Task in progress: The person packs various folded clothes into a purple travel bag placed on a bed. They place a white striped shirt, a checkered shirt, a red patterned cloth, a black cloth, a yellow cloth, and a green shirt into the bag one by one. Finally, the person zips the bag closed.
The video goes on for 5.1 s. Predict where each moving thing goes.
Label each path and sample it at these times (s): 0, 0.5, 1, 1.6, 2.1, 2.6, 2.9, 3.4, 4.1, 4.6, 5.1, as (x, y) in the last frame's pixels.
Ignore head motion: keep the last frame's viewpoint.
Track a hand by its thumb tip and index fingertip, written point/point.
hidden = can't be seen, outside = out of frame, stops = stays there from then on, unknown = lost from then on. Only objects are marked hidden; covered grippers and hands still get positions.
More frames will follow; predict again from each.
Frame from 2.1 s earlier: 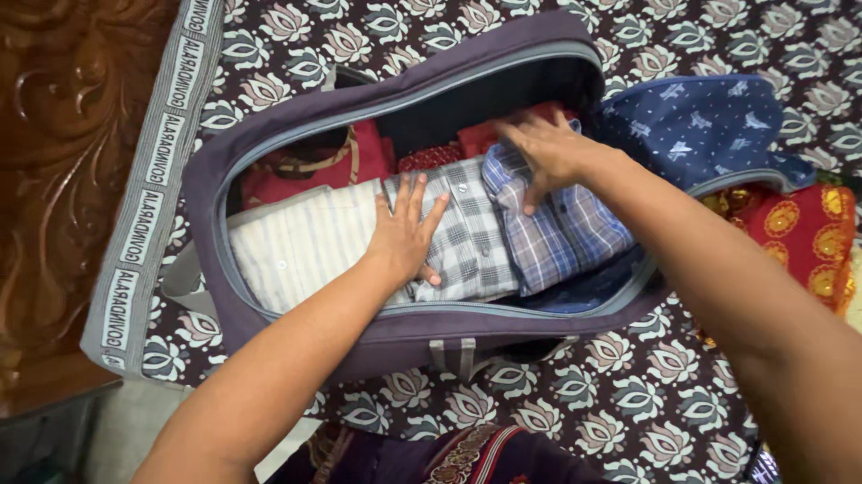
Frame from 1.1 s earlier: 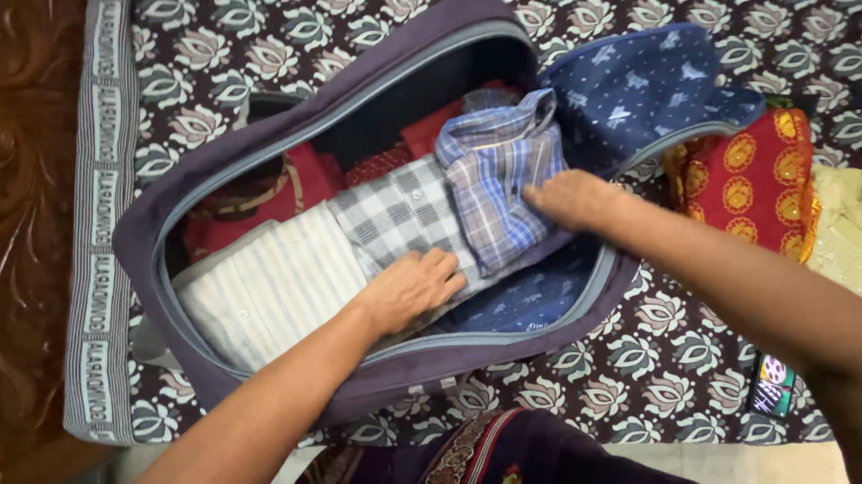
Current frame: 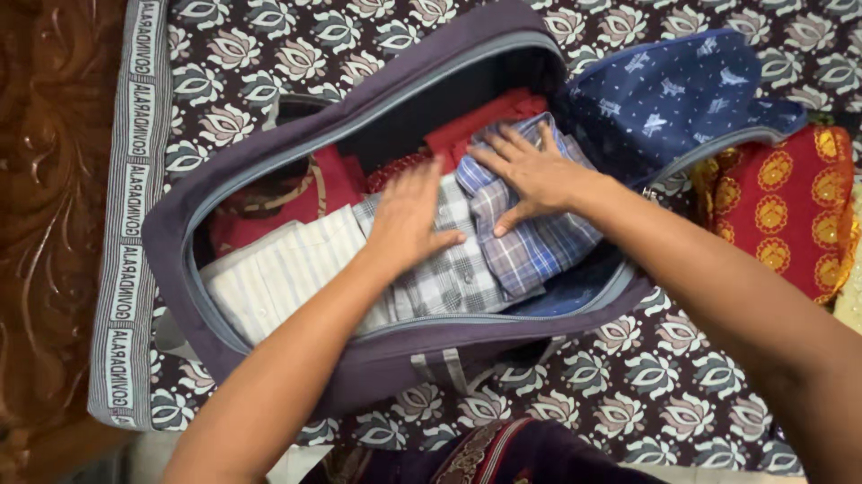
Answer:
blue plaid shirt: (531, 208) (538, 224) (567, 215) (538, 195) (530, 194) (547, 201) (549, 200) (561, 194) (553, 197) (545, 201) (529, 196)
grey and white checkered shirt: (434, 262) (424, 262) (444, 260) (440, 268) (445, 259) (445, 260) (447, 252) (460, 250) (460, 254) (464, 264) (443, 251)
left hand: (460, 237)/(438, 155) (435, 250)/(430, 203) (407, 270)/(406, 231) (398, 274)/(404, 239) (404, 266)/(413, 234) (406, 264)/(418, 231) (410, 256)/(420, 219) (491, 196)/(480, 147) (497, 235)/(446, 139) (461, 265)/(474, 222) (405, 231)/(378, 197)
right hand: (502, 239)/(472, 147) (518, 229)/(483, 169) (576, 194)/(572, 164) (525, 164)/(516, 104) (573, 230)/(538, 223) (536, 144)/(528, 117) (525, 143)/(520, 119) (586, 194)/(578, 201) (569, 210)/(555, 149) (545, 190)/(525, 141) (480, 250)/(518, 234)

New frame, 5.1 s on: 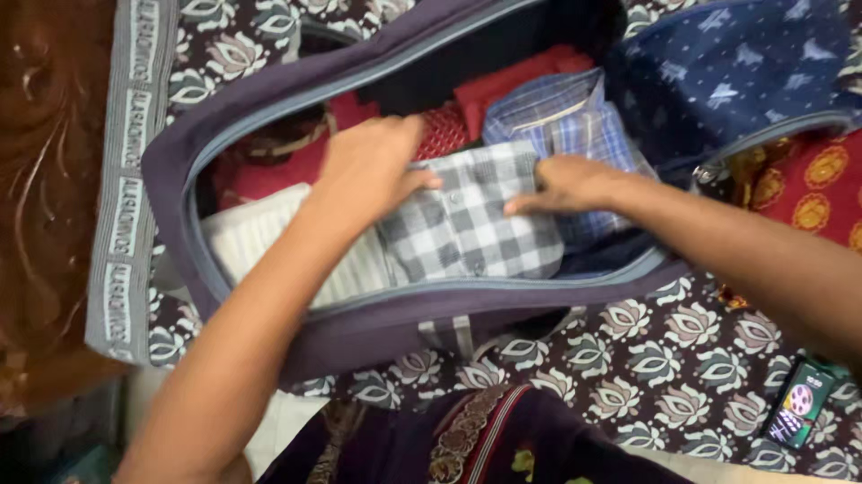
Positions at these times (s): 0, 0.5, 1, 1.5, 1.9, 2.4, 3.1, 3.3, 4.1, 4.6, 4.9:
grey and white checkered shirt: (469, 215) (470, 221) (460, 210) (597, 106) (616, 118) (617, 121) (451, 217) (466, 196) stops
left hand: (432, 190)/(406, 148) (410, 187)/(415, 193) (395, 155)/(404, 158) (410, 194)/(405, 188) (423, 311)/(492, 285) (410, 324)/(463, 263) (394, 231)/(361, 161) (396, 197)/(368, 132) (462, 237)/(460, 145) (709, 253)/(686, 158) (792, 305)/(803, 225)
right hand: (508, 217)/(550, 204) (479, 277)/(433, 237) (464, 279)/(437, 215) (640, 104)/(631, 62) (657, 117)/(652, 67) (656, 123)/(656, 77) (506, 178)/(500, 117) (507, 172)/(497, 96) (538, 164)/(527, 104) (690, 205)/(701, 151) (726, 272)/(780, 222)

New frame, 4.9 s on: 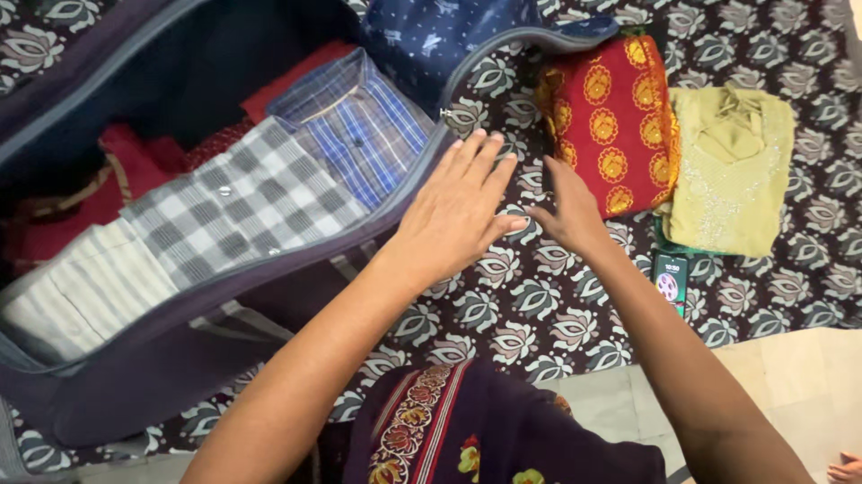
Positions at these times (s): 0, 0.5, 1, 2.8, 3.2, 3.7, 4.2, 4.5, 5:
red cloth with gold pattern: (609, 125) (591, 126) (562, 172) outside (142, 22) (232, 71) (233, 102) (237, 103) (261, 111)
left hand: (525, 222)/(509, 152) (501, 220)/(483, 204) (487, 221)/(475, 223) unknown
right hand: (527, 210)/(547, 154) (580, 214)/(576, 164) (550, 238)/(544, 206) outside outside (267, 46)/outside (344, 178)/(303, 78) (351, 198)/(293, 82) (384, 140)/(342, 66)

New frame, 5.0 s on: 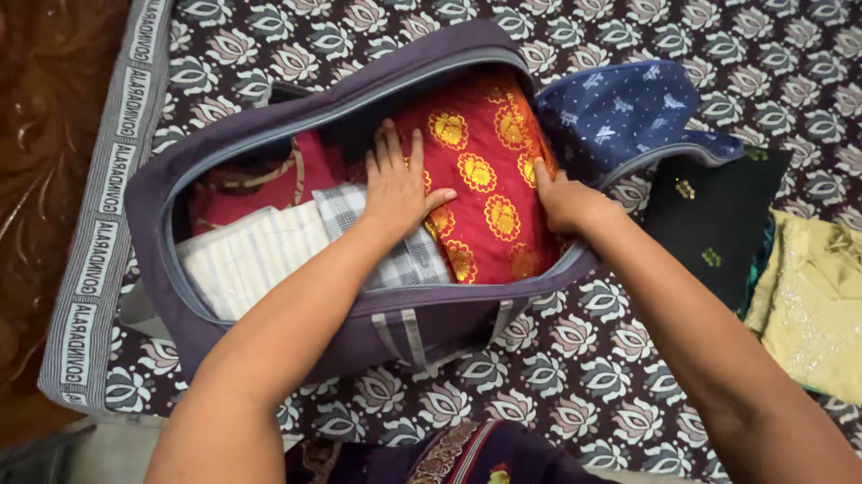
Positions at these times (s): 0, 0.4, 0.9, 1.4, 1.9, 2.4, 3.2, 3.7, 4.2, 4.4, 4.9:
red cloth with gold pattern: (478, 177) (494, 182) (449, 149) stops
black embroidered cloth: (711, 226) (711, 226) (711, 226) (710, 245) (649, 300) (590, 363) (754, 246) (365, 180) (293, 174) (277, 189) (275, 190)
left hand: (455, 191)/(412, 126) (493, 222)/(476, 149) (681, 309)/(688, 263) (587, 337)/(576, 314) (551, 328)/(536, 325) (553, 344)/(544, 339) (709, 281)/(687, 225) (251, 156)/(264, 155) (262, 232)/(202, 171) (235, 245)/(192, 171) (295, 269)/(291, 269)
right hand: (557, 222)/(541, 156) (540, 230)/(542, 193) (649, 303)/(670, 266) (664, 311)/(668, 276) (621, 367)/(602, 348) (623, 358)/(644, 337) outside/(836, 144) (360, 78)/(364, 97) (350, 174)/(341, 110) (343, 202)/(336, 121) (339, 193)/(331, 114)

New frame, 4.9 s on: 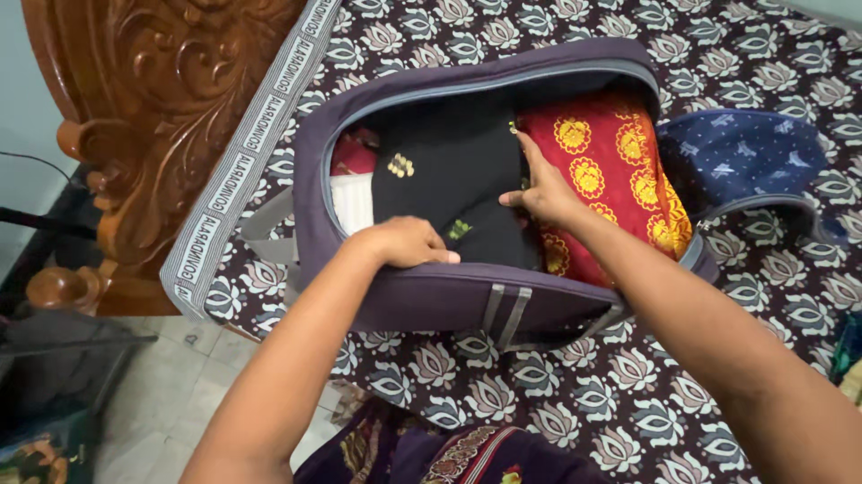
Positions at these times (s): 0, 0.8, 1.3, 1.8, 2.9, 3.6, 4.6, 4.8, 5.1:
red cloth with gold pattern: (603, 186) (603, 186) (603, 186) (601, 193) (590, 190) (596, 201) (586, 197) (591, 202) (591, 202)
black embroidered cloth: (448, 186) (447, 182) (437, 184) (436, 192) (443, 182) (434, 201) stops
left hand: (450, 258)/(434, 258) (397, 186)/(373, 163) (378, 182)/(368, 159) (381, 181)/(370, 151) (471, 265)/(503, 197) (502, 254)/(504, 183) (534, 271)/(550, 206) (561, 242)/(563, 189) (789, 289)/(777, 215)
right hand: (503, 203)/(516, 134) (506, 172)/(519, 120) (488, 181)/(482, 141) (536, 189)/(550, 150) (621, 237)/(639, 170) (560, 251)/(559, 174) (560, 248)/(566, 179) (592, 223)/(606, 164) (776, 246)/(825, 208)

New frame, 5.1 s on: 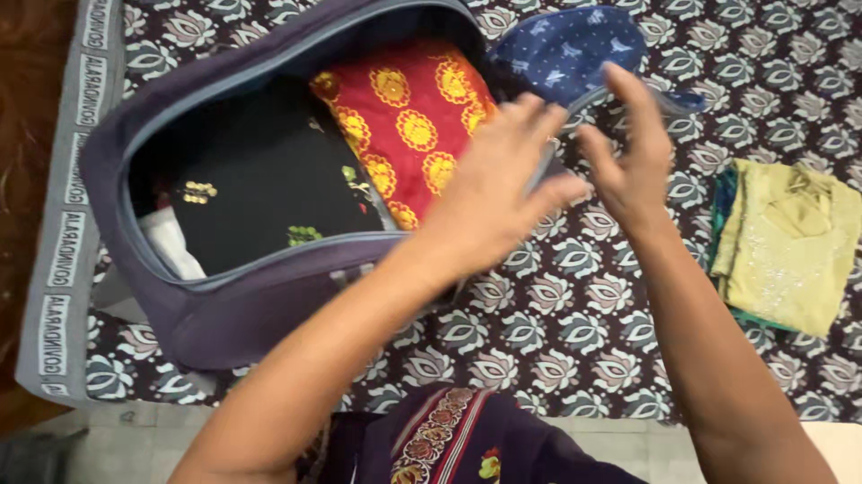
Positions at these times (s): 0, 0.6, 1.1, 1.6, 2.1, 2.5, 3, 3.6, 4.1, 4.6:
pale yellow embroidered top: (788, 246) (788, 246) (783, 249) (797, 252) (796, 247) (794, 231) (663, 266) (538, 279) (540, 270) (553, 271)
green patterned shirt: (722, 215) (722, 215) (722, 215) (722, 215) (722, 215) (722, 215) (722, 215) (768, 252) (685, 283) (688, 287)
left hand: (573, 191)/(548, 113) (689, 259)/(655, 249) (673, 274)/(643, 274) (651, 275)/(635, 285) (651, 274)/(636, 287) (677, 270)/(662, 287) (616, 295)/(612, 285) (500, 306)/(498, 294) (495, 295)/(495, 286) (516, 276)/(505, 262)
right hand: (580, 138)/(606, 85) (721, 299)/(710, 265) (707, 288)/(710, 273) (724, 287)/(730, 278) (717, 265)/(772, 231) (780, 287)/(768, 251) (645, 347)/(644, 309) (735, 305)/(741, 262) (634, 334)/(632, 294) (582, 281)/(591, 272)

